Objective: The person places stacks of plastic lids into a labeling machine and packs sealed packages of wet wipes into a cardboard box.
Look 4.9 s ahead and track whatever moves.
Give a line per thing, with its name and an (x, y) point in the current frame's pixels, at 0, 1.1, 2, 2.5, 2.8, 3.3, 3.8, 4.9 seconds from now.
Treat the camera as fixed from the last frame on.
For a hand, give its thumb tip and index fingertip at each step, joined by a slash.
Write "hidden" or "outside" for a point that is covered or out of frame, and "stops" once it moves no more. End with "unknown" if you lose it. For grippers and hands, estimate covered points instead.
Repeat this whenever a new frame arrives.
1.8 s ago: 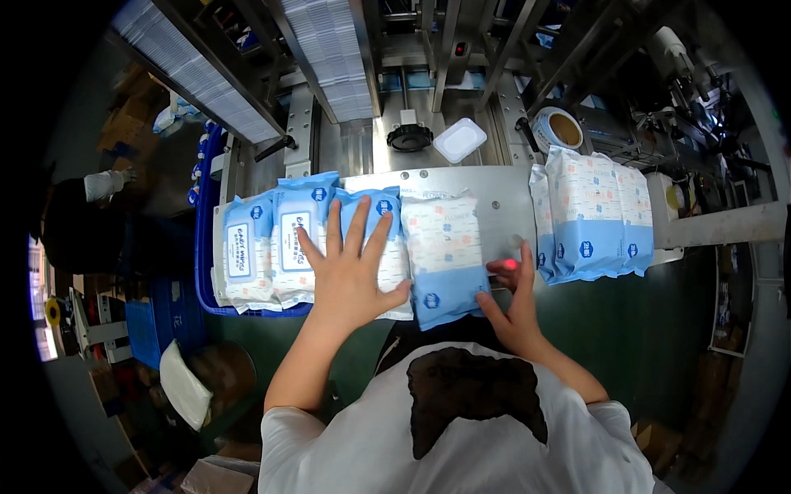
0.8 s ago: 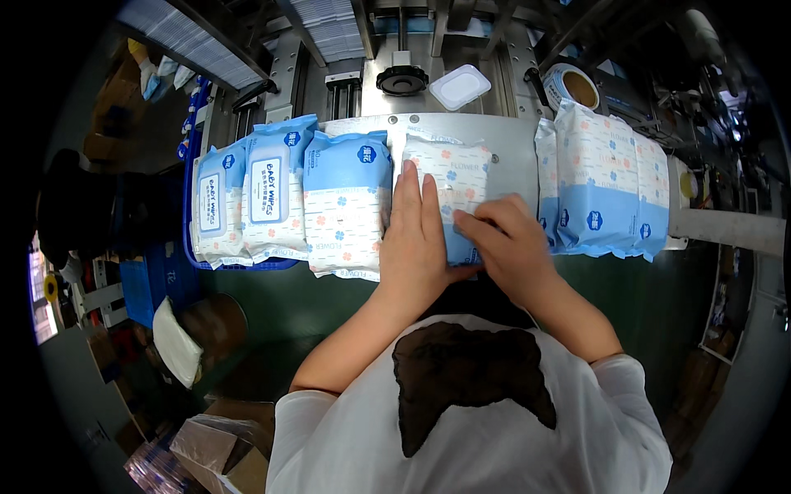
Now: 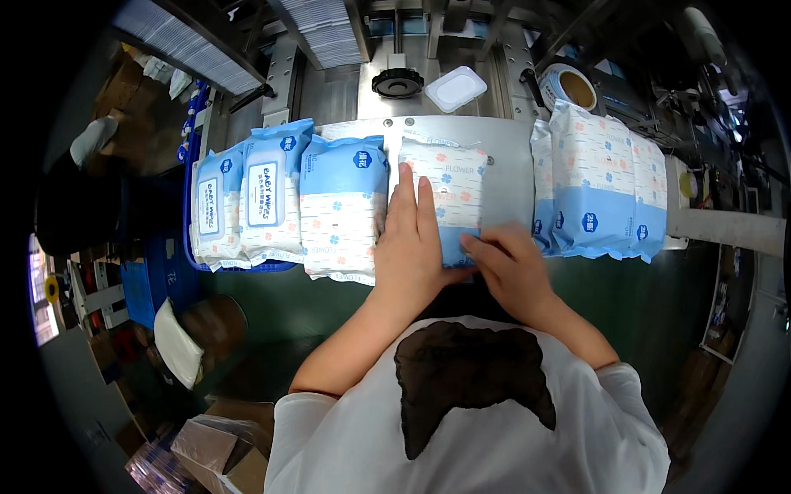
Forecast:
blue and white floral wipes pack: (444, 201) (524, 161) (652, 188) (659, 183) stops
blue and white floral wipes pack: (342, 207) (342, 207) (342, 207) (345, 203) (424, 208) (430, 198) (625, 169) (562, 145)
small round translucent sticker: hidden (635, 269) (652, 298) (660, 314) (662, 300) (663, 285) (663, 274) (680, 221)
left hand: (464, 271)/(422, 182) (507, 259)/(450, 146) (617, 268)/(644, 201) (386, 256)/(329, 217) (382, 247)/(401, 203) (437, 270)/(382, 193) (595, 224)/(541, 101) (527, 104)/(510, 104)
right hand: (477, 254)/(467, 243) (651, 250)/(587, 143) (721, 238)/(674, 173) (644, 332)/(645, 275) (468, 226)/(463, 192) (484, 250)/(470, 188) (660, 273)/(678, 266) (690, 231)/(681, 191)

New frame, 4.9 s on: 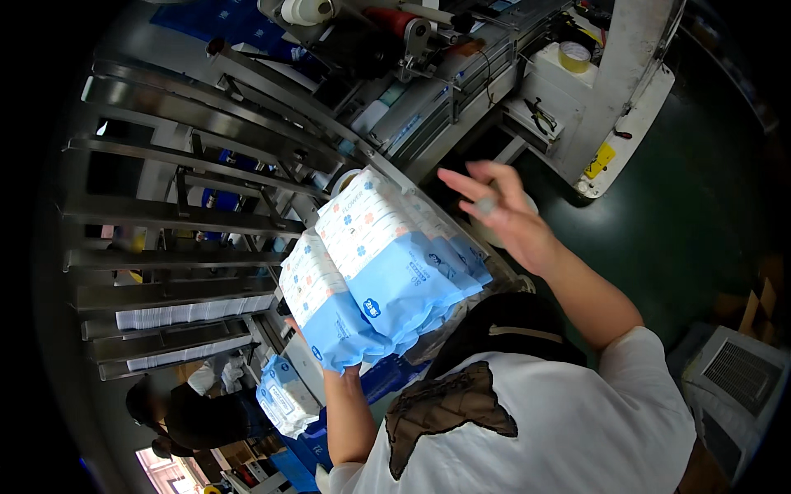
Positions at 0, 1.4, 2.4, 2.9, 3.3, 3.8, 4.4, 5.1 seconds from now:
baby wipes pack with lid: hidden (294, 382) (332, 365) (334, 369) (333, 365) (331, 367) (336, 370) (338, 358)
baby wipes label sticker: hidden (283, 392) (320, 372) (322, 372) (321, 373) (320, 375) (319, 377) (309, 380)
small round translucent sticker: (486, 205) (304, 412) (356, 396) (362, 397) (358, 396) (355, 395) (363, 396) hidden
left hand: (299, 299)/(322, 275) (319, 399)/(282, 389) (359, 381)/(315, 360) (346, 381)/(314, 360) (347, 380)/(317, 360) (343, 378)/(315, 362) (353, 392)/(313, 381) (347, 380)/(301, 362)
right hand: (496, 207)/(468, 165) (312, 417)/(291, 400) (367, 401)/(334, 370) (372, 403)/(340, 371) (368, 400)/(336, 369) (364, 401)/(332, 368) (373, 398)/(339, 366) (324, 376)/(309, 373)

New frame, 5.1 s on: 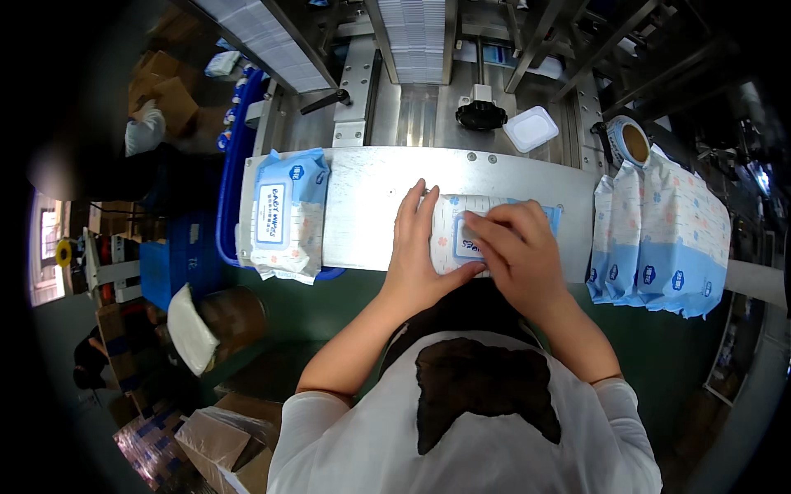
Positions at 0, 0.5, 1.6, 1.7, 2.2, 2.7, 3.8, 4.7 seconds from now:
baby wipes pack with lid: (492, 235) (495, 237) (455, 224) (454, 224) (452, 223) (455, 221) (455, 221) (472, 221)
baby wipes label sticker: (476, 238) (497, 238) (436, 216) (422, 224) (366, 331) (415, 328) (459, 319) (442, 308)
small round translucent sticker: hidden hidden (473, 277) (467, 280) (553, 232) (563, 220) (559, 230) (564, 203)
left hand: (474, 267)/(437, 192) (473, 260)/(448, 183) (462, 207)/(459, 201) (440, 212)/(436, 209) (375, 307)/(386, 309) (412, 301)/(426, 298) (450, 335)/(459, 315) (456, 254)/(466, 192)
right hand: (484, 247)/(477, 227) (510, 208)/(509, 190) (472, 287)/(501, 211) (467, 286)/(496, 212) (549, 248)/(535, 191) (561, 228)/(559, 204) (555, 238)/(559, 212) (554, 210)/(555, 198)

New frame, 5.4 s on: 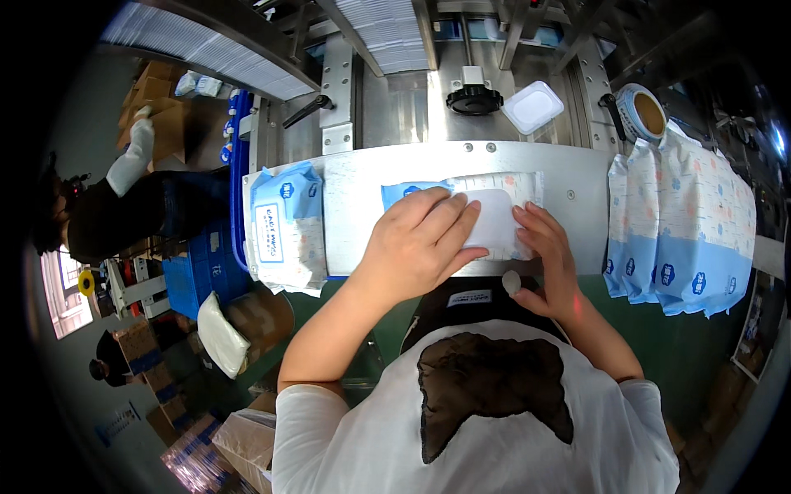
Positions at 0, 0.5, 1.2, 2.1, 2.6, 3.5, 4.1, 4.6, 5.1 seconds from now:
baby wipes pack with lid: (466, 220) (462, 227) (465, 227) (490, 220) (506, 222) (515, 221) stops
baby wipes pack with lid: (284, 230) (284, 230) (284, 230) (284, 230) (313, 224) (369, 239) (364, 233) (364, 227) (361, 227)
small round translucent sticker: (512, 283) (509, 287) (511, 291) (473, 297) (448, 298) (400, 299) hidden hidden (400, 284)
left hand: (473, 247)/(476, 208) (418, 171)/(423, 165) (422, 232)/(426, 215) (383, 264)/(370, 246) (331, 271)/(269, 222) (369, 281)/(329, 203) (376, 264)/(372, 235) (373, 261)/(370, 232) (370, 259)/(367, 232)
right hand: (505, 288)/(517, 233) (504, 292)/(516, 239) (504, 297)/(516, 241) (480, 302)/(488, 227) (448, 303)/(468, 228) (411, 302)/(391, 246) (434, 248)/(428, 238) (421, 275)/(408, 262) (411, 291)/(403, 276)

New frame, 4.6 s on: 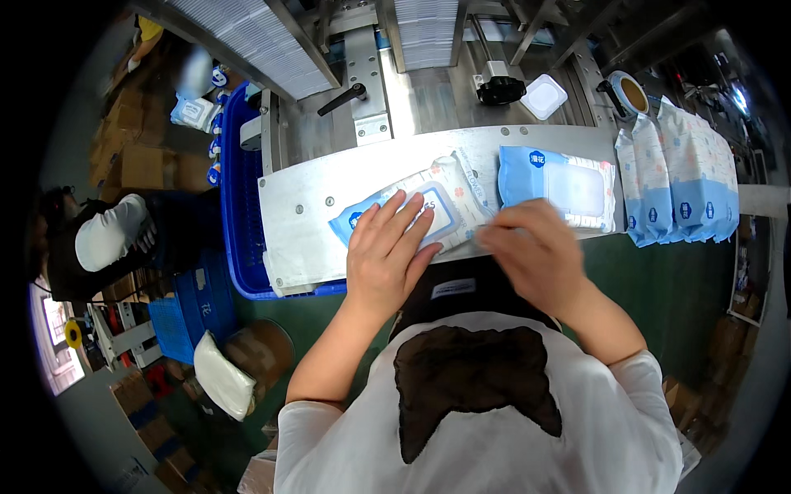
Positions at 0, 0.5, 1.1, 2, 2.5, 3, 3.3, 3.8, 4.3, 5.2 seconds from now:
baby wipes pack with lid: (418, 212) (417, 211) (415, 225) (411, 227) (411, 226) (414, 226) (412, 220) (285, 241) (289, 190) (173, 119)
small round translucent sticker: hidden (474, 260) (476, 282) (493, 282) (458, 292) (425, 302) (413, 302) (431, 250) (323, 239) (400, 219)
left hand: (429, 248)/(430, 215) (429, 244)/(429, 213) (372, 174)/(374, 180) (372, 237)/(373, 222) (414, 286)/(413, 258) (411, 279)/(351, 212) (407, 266)/(343, 203) (310, 280)/(270, 256) (315, 238)/(277, 222) (197, 122)/(161, 142)
right hand: (498, 245)/(491, 231) (483, 267)/(479, 250) (479, 288)/(480, 273) (490, 289)/(490, 271) (452, 316)/(427, 251) (445, 299)/(419, 232) (429, 301)/(397, 229) (437, 258)/(425, 196) (327, 246)/(304, 149) (397, 225)/(385, 194)

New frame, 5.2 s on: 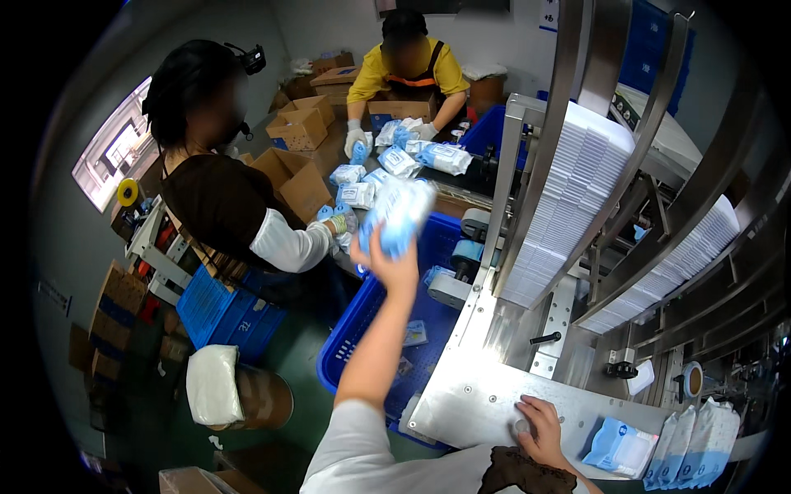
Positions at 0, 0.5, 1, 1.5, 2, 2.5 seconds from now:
baby wipes pack with lid: (620, 448) (620, 448) (620, 448) (625, 442) (628, 446) (581, 441)
small round translucent sticker: (520, 429) (507, 422) (663, 480) hidden hidden hidden
left hand: (414, 238)/(378, 224) (430, 252)/(411, 234) (471, 333)/(466, 312) (654, 447)/(667, 436) (655, 459)/(672, 451) (615, 466)/(623, 432)
right hand: (516, 431)/(520, 407) (507, 427)/(516, 403) (659, 488)/(669, 478) unknown

